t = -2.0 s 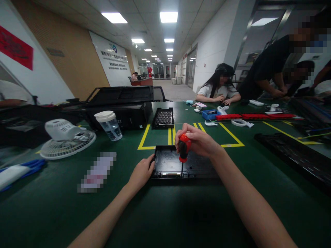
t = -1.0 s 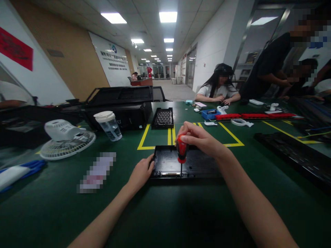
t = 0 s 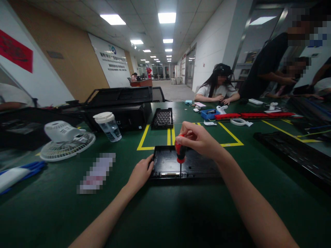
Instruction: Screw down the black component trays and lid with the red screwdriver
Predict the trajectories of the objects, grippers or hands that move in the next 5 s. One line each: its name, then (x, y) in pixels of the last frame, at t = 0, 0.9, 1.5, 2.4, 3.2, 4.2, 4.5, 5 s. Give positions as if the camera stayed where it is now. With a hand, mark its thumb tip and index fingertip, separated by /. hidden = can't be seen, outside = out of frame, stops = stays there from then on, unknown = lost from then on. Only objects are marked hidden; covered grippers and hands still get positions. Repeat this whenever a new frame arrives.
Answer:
right hand: (176, 140)/(186, 139) (177, 136)/(189, 138) (176, 136)/(187, 139) (176, 138)/(176, 143) (184, 137)/(177, 140) (180, 137)/(179, 135) (179, 137)/(181, 136) (178, 137)/(184, 137)

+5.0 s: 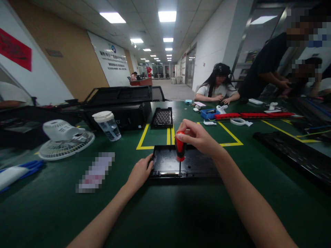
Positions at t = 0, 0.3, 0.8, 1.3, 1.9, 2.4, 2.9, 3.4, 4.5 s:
right hand: (178, 136)/(184, 136) (178, 136)/(186, 136) (180, 134)/(187, 137) (178, 133)/(189, 136) (176, 134)/(182, 136) (179, 133)/(182, 135) (172, 136)/(171, 138) (179, 136)/(172, 144) (181, 137)/(179, 137)

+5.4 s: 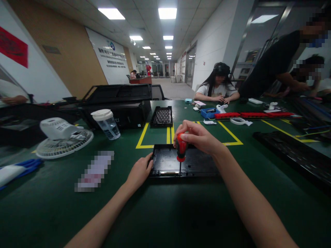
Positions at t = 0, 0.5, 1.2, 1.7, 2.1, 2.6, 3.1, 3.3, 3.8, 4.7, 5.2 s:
right hand: (182, 137)/(185, 136) (181, 137)/(187, 136) (180, 135)/(192, 135) (180, 134)/(192, 135) (183, 131)/(195, 134) (187, 129)/(197, 135) (184, 130)/(194, 134) (180, 132)/(190, 133) (175, 133)/(170, 127) (186, 132)/(182, 143) (187, 134)/(181, 139)

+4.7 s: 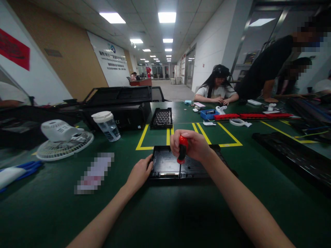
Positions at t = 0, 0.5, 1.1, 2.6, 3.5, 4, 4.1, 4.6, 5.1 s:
right hand: (184, 134)/(180, 145) (185, 136)/(179, 140) (183, 137)/(180, 137) (183, 135)/(187, 135) (178, 137)/(188, 138) (177, 138)/(187, 140) (177, 139)/(187, 140) (175, 138)/(186, 141) (175, 136)/(186, 140)

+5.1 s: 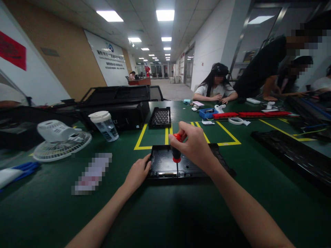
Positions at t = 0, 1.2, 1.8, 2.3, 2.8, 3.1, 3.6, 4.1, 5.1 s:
red and black screwdriver: (177, 154) (177, 152) (176, 152) (179, 142) (201, 135) (201, 136) (204, 135) (203, 136) (196, 148)
left hand: (151, 161)/(151, 154) (150, 161)/(151, 154) (150, 161)/(151, 154) (151, 161)/(150, 153) (175, 165)/(175, 162) (186, 168)/(185, 164) (185, 166)/(184, 165) (172, 168)/(173, 165) (169, 176)/(171, 171)
right hand: (171, 135)/(182, 139) (176, 131)/(181, 137) (172, 133)/(179, 137) (184, 117)/(189, 122) (211, 106)/(206, 110) (212, 109)/(205, 111) (218, 103)/(212, 110) (227, 103)/(222, 113) (224, 113)/(217, 124)

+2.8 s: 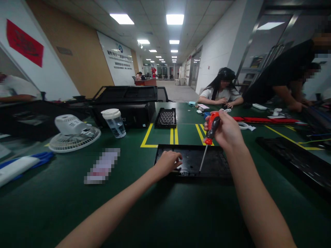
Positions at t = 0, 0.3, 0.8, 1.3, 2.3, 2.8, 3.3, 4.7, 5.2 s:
red and black screwdriver: (209, 136) (209, 137) (213, 136) (213, 136) (209, 144) (207, 144) (203, 145) (179, 147) (176, 149)
left hand: (182, 163)/(182, 160) (192, 167)/(191, 163) (191, 165)/(190, 164) (180, 165)/(181, 163) (177, 172)/(179, 168) (177, 172)/(179, 167) (176, 172)/(178, 165) (165, 176)/(165, 162) (164, 176)/(165, 160)
right hand: (220, 110)/(216, 113) (222, 112)/(214, 114) (228, 107)/(222, 113) (238, 108)/(232, 116) (237, 116)/(230, 125) (235, 115)/(228, 125) (229, 117)/(224, 127) (190, 128)/(186, 134) (186, 130)/(183, 135)

